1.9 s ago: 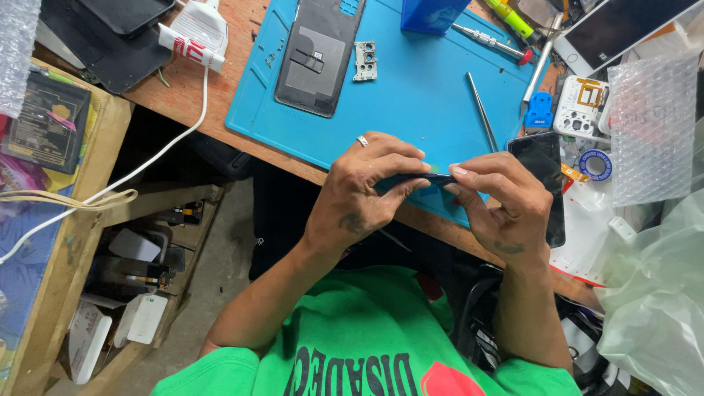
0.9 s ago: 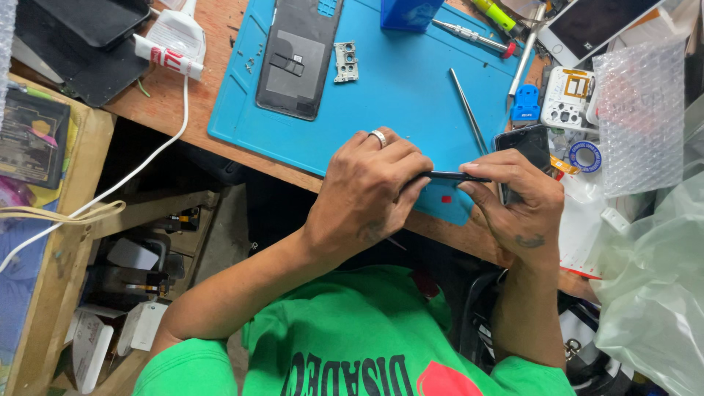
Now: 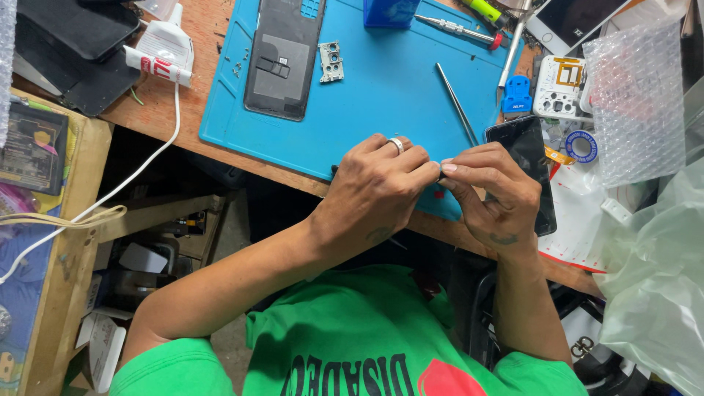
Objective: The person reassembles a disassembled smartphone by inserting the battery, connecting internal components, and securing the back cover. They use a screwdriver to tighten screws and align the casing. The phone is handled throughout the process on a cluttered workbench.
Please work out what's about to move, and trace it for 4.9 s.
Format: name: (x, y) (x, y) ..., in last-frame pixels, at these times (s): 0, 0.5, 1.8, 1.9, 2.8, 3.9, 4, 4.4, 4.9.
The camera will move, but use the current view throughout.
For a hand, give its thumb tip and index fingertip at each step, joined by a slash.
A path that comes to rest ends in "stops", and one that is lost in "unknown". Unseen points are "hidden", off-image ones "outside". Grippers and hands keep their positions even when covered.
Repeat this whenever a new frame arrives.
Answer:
black smartphone with exposed battery: (424, 174) (427, 176) (419, 148) (420, 148) (406, 153) (420, 176) (420, 174) (413, 163) (413, 174)
left hand: (423, 184)/(421, 182) (433, 189)/(429, 177) (440, 143)/(450, 123) (436, 143)/(440, 125) (446, 172)/(457, 145) (390, 205)/(421, 168) (390, 201)/(419, 165) (402, 171)/(405, 156) (401, 182)/(403, 166)
right hand: (438, 179)/(448, 168) (465, 184)/(476, 161) (480, 182)/(487, 159) (462, 180)/(473, 156) (429, 188)/(439, 150) (450, 186)/(451, 158) (450, 175)/(455, 156) (448, 166)/(451, 151) (426, 188)/(435, 165)

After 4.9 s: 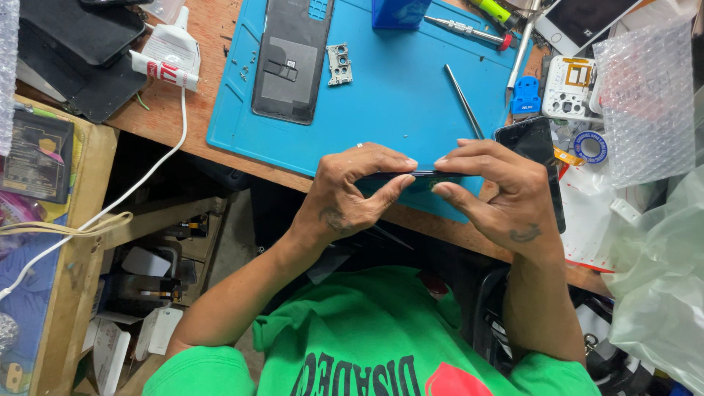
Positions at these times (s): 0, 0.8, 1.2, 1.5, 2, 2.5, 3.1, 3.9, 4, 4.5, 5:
black smartphone with exposed battery: (421, 176) (415, 174) (408, 177) (407, 176) (415, 180) (418, 176) (418, 177) (423, 176) (425, 175) (435, 174) (438, 175)
left hand: (409, 184)/(412, 168) (401, 185)/(405, 168) (400, 184)/(397, 171) (400, 183)/(397, 171) (410, 190)/(403, 173) (412, 184)/(405, 174) (404, 186)/(404, 175) (407, 182)/(406, 173) (408, 185)/(406, 175) (423, 185)/(412, 173) (425, 185)/(415, 176)
right hand: (435, 189)/(443, 166) (426, 182)/(430, 166) (413, 185)/(419, 170) (411, 183)/(418, 170) (427, 188)/(430, 169) (428, 185)/(431, 169) (422, 183)/(433, 170) (447, 185)/(446, 163) (449, 186)/(449, 164) (473, 191)/(476, 167) (475, 191)/(480, 167)

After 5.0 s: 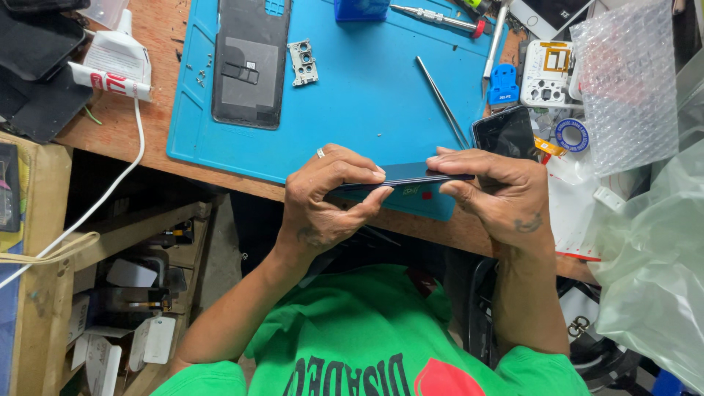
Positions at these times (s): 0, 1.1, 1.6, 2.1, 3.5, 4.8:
black smartphone with exposed battery: (403, 177) (345, 143) (355, 193) (360, 202) (363, 215) (357, 212)
left hand: (388, 190)/(376, 182) (345, 149)/(339, 131) (350, 185)/(349, 168) (360, 190)/(350, 181) (361, 201)/(356, 191) (355, 200)/(352, 187)
right hand: (444, 191)/(446, 165) (395, 195)/(394, 171) (411, 172)/(399, 173) (409, 181)/(404, 186) (413, 199)/(409, 195) (410, 198)/(401, 192)

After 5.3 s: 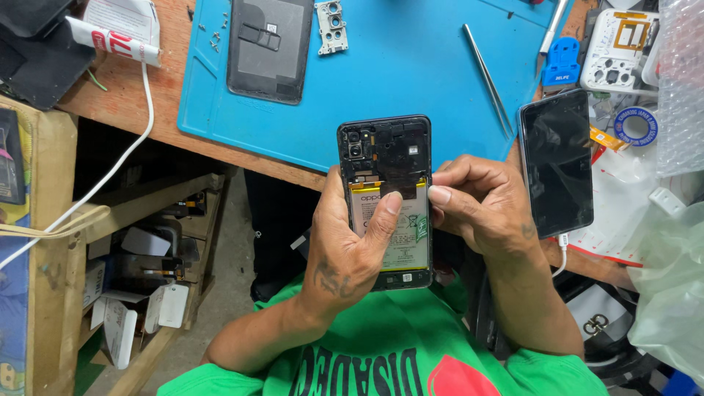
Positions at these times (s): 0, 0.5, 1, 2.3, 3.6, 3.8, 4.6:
right hand: (439, 191)/(439, 187) (440, 189)/(440, 189) (442, 189)/(441, 191) (432, 179)/(438, 172) (434, 178)/(435, 182) (438, 177)/(439, 184) (429, 182)/(432, 171)

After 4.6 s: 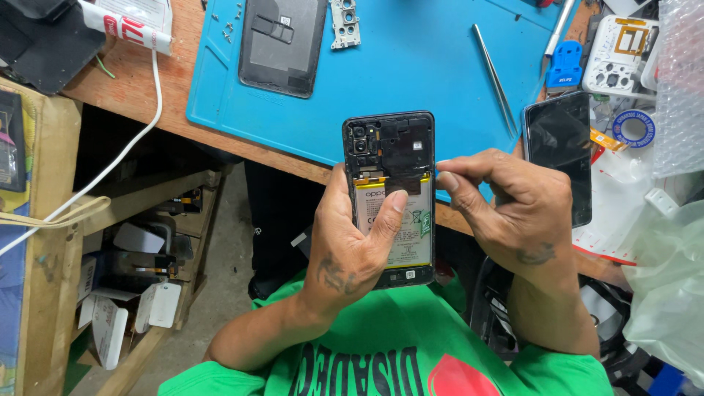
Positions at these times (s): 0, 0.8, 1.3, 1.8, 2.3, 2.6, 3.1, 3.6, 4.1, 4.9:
left hand: (403, 195)/(392, 175) (404, 197)/(396, 174) (407, 202)/(387, 181) (413, 206)/(389, 185) (411, 203)/(392, 185) (411, 205)/(398, 182) (410, 206)/(402, 185) (404, 200)/(399, 183) (404, 200)/(386, 178) (407, 203)/(386, 181)
right hand: (444, 176)/(447, 165) (444, 174)/(447, 170) (442, 178)/(447, 168) (436, 178)/(451, 179) (448, 178)/(453, 181) (457, 178)/(454, 182) (466, 186)/(459, 188) (468, 195)/(479, 182) (444, 180)/(449, 170) (450, 182)/(456, 180)

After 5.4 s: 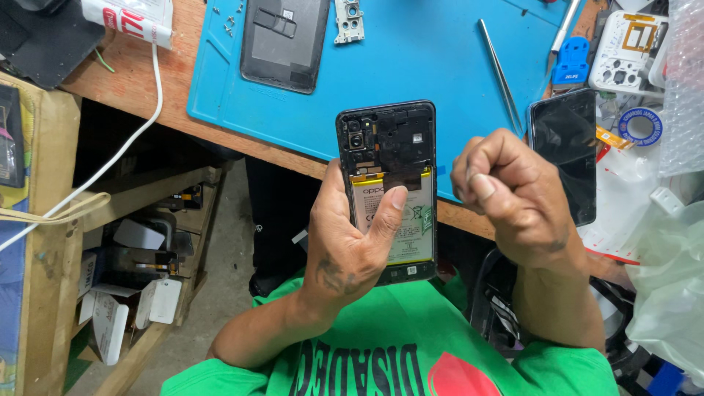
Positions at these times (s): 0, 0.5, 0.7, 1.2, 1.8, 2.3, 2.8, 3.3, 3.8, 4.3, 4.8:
black smartphone with exposed battery: (391, 192) (393, 197) (391, 197) (395, 199) (400, 203) (390, 196) (392, 197) (398, 191) (387, 199) (383, 196) (387, 208)
left hand: (402, 193)/(391, 170) (400, 188)/(396, 168) (400, 189)/(395, 169) (405, 193)/(395, 169) (411, 198)/(401, 172) (397, 186)/(395, 167) (401, 188)/(396, 168) (400, 171)/(404, 146) (367, 166)/(410, 162) (361, 160)/(410, 163) (368, 178)/(414, 170)
right hand: (480, 181)/(479, 183) (462, 190)/(455, 176) (455, 195)/(449, 191) (453, 194)/(453, 196) (456, 196)/(457, 198) (451, 193)/(450, 196) (449, 205)/(450, 206) (439, 228)/(435, 207) (393, 263)/(404, 204) (385, 266)/(400, 201) (390, 289)/(403, 223)

